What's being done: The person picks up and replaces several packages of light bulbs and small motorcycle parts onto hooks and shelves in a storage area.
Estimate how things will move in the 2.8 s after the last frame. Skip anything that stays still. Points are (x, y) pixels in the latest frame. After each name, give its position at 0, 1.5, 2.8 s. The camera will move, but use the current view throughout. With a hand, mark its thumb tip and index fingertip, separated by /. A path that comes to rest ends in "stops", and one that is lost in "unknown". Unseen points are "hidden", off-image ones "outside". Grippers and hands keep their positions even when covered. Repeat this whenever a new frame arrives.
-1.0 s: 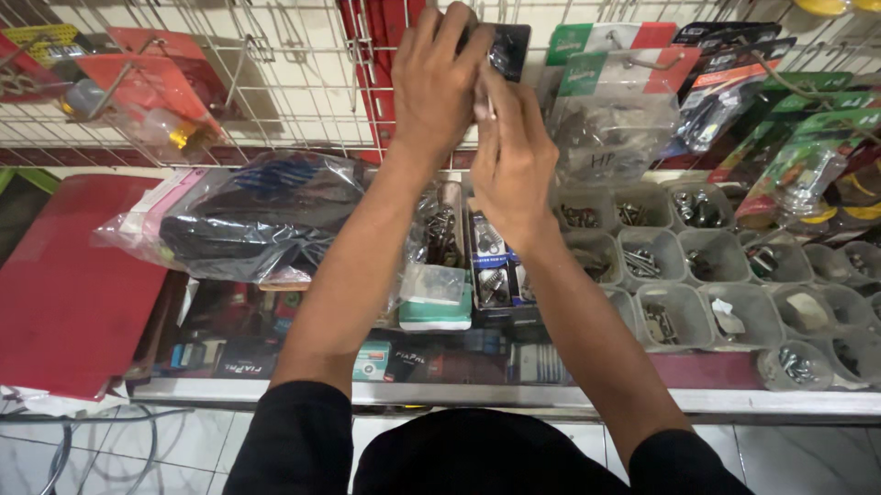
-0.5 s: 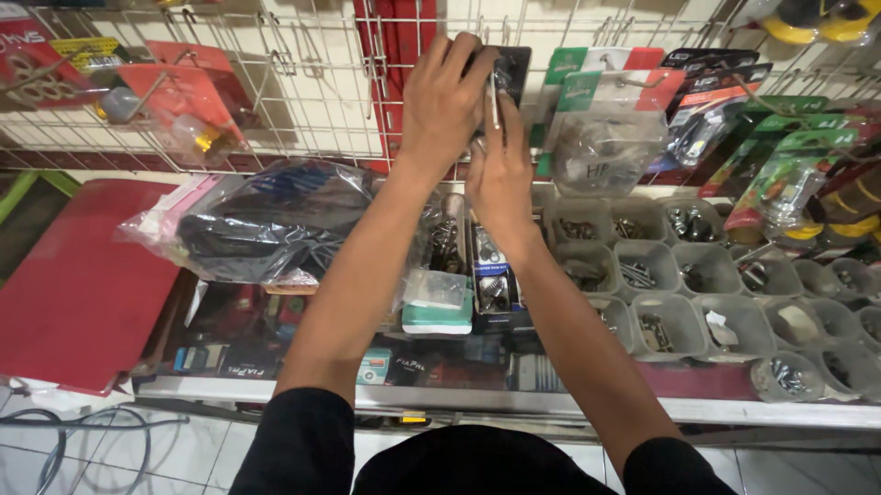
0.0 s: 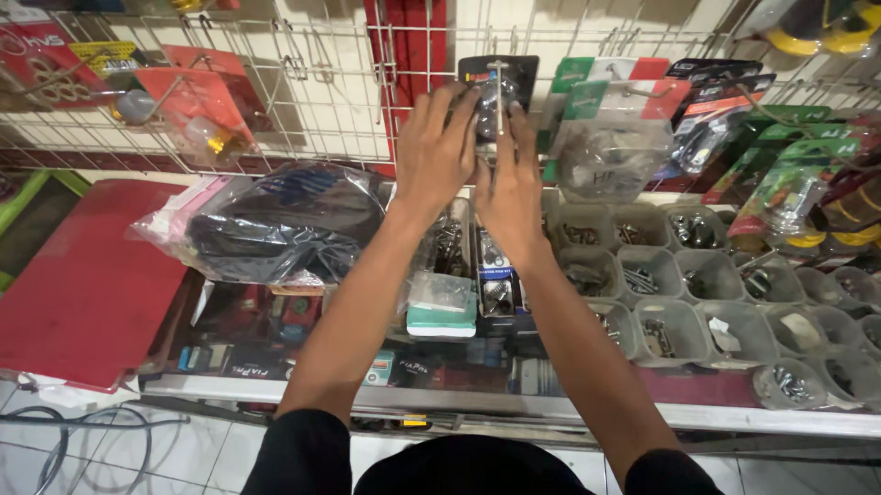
left hand: (469, 124)/(472, 89) (474, 74)/(473, 27) (485, 78)/(496, 48)
right hand: (486, 164)/(502, 107) (495, 113)/(518, 63) (496, 126)/(520, 82)

